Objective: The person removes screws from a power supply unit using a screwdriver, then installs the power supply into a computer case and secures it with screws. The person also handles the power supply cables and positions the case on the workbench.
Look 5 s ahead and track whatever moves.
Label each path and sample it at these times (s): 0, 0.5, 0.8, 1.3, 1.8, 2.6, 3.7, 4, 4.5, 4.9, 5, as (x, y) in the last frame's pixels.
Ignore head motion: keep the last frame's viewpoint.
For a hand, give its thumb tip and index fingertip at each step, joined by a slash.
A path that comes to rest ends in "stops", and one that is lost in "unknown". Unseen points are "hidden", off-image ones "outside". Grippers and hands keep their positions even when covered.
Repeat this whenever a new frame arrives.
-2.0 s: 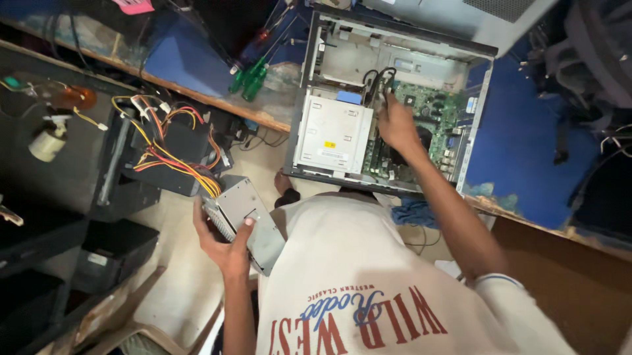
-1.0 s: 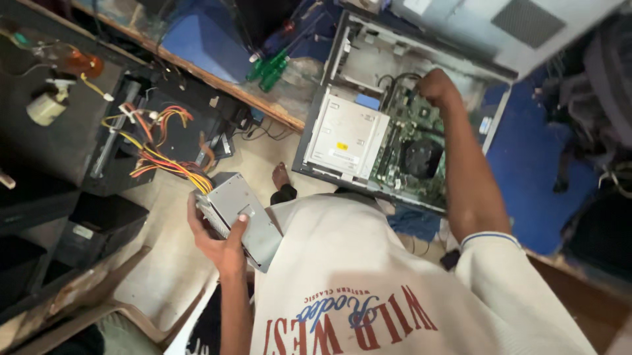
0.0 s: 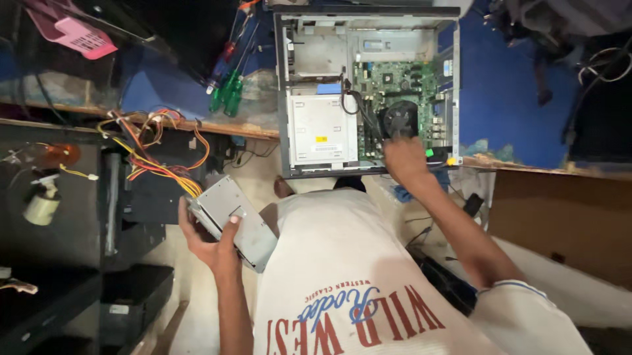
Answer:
grey power supply unit: (234, 223) (242, 218) (249, 192) (259, 164) (268, 164) (401, 132) (433, 21) (424, 21) (432, 18) (421, 26) (422, 26)
black internal cable: (367, 116) (372, 119) (382, 119) stops
left hand: (238, 218)/(184, 198) (239, 213)/(194, 190) (221, 180)/(227, 166) (218, 147)/(238, 131) (229, 152)/(242, 136) (414, 158)/(332, 147) (383, 88)/(368, 38) (386, 82)/(362, 50) (404, 39)/(391, 21) (397, 29)/(377, 26) (398, 26)/(381, 31)
right hand: (392, 151)/(393, 152) (378, 156)/(382, 152) (391, 157)/(394, 143) (393, 157)/(396, 144) (306, 221)/(326, 159) (416, 164)/(440, 103) (440, 48)/(442, 7) (441, 40)/(442, 10) (445, 63)/(469, 42) (446, 60)/(464, 46) (446, 61)/(465, 48)

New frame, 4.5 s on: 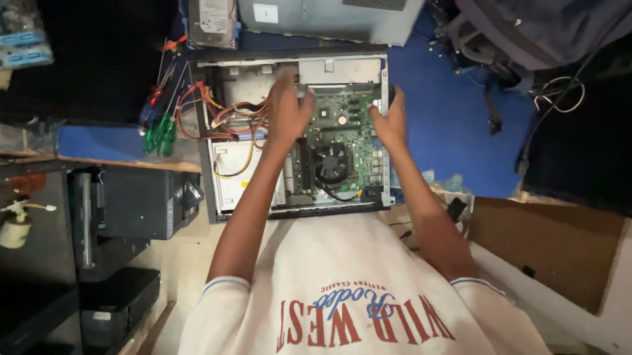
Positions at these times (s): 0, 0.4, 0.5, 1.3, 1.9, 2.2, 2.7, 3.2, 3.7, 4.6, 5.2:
left hand: (312, 94)/(298, 75) (311, 78)/(295, 71) (311, 76)/(298, 78) (319, 75)/(305, 79) (330, 86)/(312, 84) (331, 88)/(311, 85) (322, 95)/(293, 75) (265, 143)/(252, 118) (265, 80)/(266, 65) (252, 87)/(254, 71) (241, 121)/(234, 89)
right hand: (370, 106)/(395, 84) (367, 105)/(388, 89) (368, 106)/(389, 90) (371, 112)/(391, 96) stops

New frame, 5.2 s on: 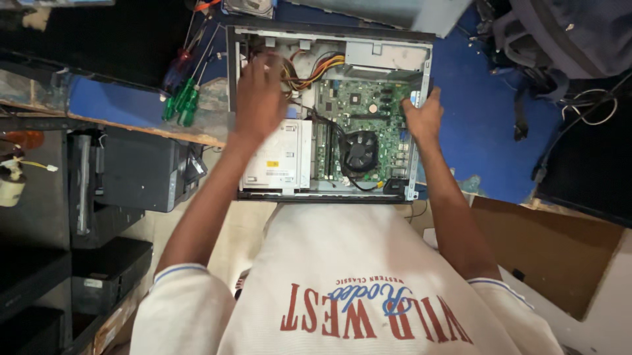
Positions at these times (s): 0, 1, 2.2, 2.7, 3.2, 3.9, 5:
left hand: (276, 97)/(275, 61) (347, 94)/(341, 71) (342, 69)/(338, 55) (319, 71)/(321, 55) (329, 74)/(332, 68) (350, 73)/(341, 59) (348, 74)/(344, 50)

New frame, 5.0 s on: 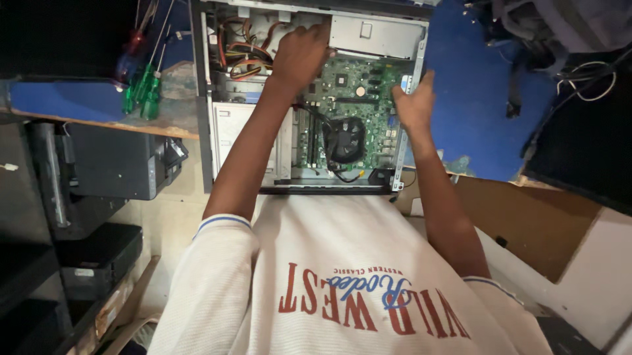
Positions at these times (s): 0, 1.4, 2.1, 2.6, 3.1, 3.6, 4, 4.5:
grey power supply unit: (374, 37) (374, 36) (385, 38) (422, 90) (424, 202) (404, 216) (408, 220) (435, 236)
open computer case: (309, 100) (305, 98) (323, 105) (343, 124) (370, 162) (364, 170) (364, 178) (381, 208)
left hand: (330, 54)/(325, 26) (345, 59)/(322, 29) (252, 175)/(214, 188) (267, 171)/(235, 168) (289, 142)/(280, 120) (273, 207)/(281, 194) (266, 205)/(280, 202) (266, 225)/(291, 216)
right hand: (397, 86)/(417, 70) (392, 86)/(419, 70) (405, 80)/(407, 80) (424, 134)/(427, 137) (388, 220)/(383, 220) (419, 251)/(398, 222) (428, 266)/(406, 229) (456, 290)/(431, 238)

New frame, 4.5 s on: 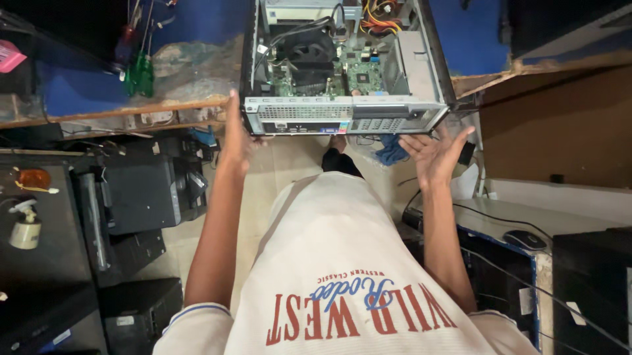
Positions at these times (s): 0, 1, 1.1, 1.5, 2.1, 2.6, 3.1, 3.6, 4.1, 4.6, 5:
grey power supply unit: (413, 67) (418, 59) (418, 60) (431, 36) outside outside outside outside outside outside outside
open computer case: (346, 57) (348, 50) (347, 52) (352, 38) outside outside outside outside outside outside outside
left hand: (233, 91)/(264, 100) (231, 84)/(260, 92) (232, 88)/(261, 96) (228, 82)/(264, 98) outside outside/(204, 26) outside outside outside outside (153, 59)/(151, 59)
right hand: (473, 134)/(435, 119) (480, 128)/(438, 116) (476, 129)/(439, 118) (490, 116)/(462, 106) outside outside outside outside outside (418, 17)/(415, 16) (351, 36)/(353, 38)

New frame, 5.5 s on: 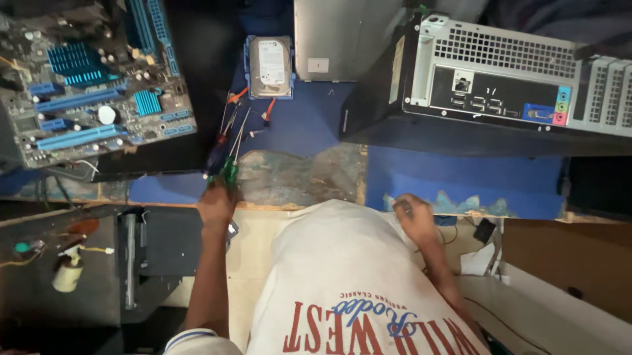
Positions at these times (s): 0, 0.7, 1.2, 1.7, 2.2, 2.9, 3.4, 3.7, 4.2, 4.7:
green-handled screwdriver: (231, 172) (381, 213) (531, 200) (565, 195) (564, 201) (631, 207) outside (624, 244) (614, 244) outside
small metal screw: hidden hidden hidden hidden hidden hidden (564, 207) (521, 232) (495, 215) (530, 218)
left hand: (236, 189)/(221, 185) (377, 226)/(369, 210) (623, 233)/(623, 197) outside outside outside (571, 211)/(567, 200) (522, 237)/(515, 222) (495, 217)/(494, 212) (531, 216)/(537, 199)
right hand: (395, 205)/(396, 201) (383, 230)/(383, 195) (522, 196)/(524, 197) (557, 192)/(557, 193) (556, 202)/(553, 198) (619, 205)/(625, 200) outside outside outside outside

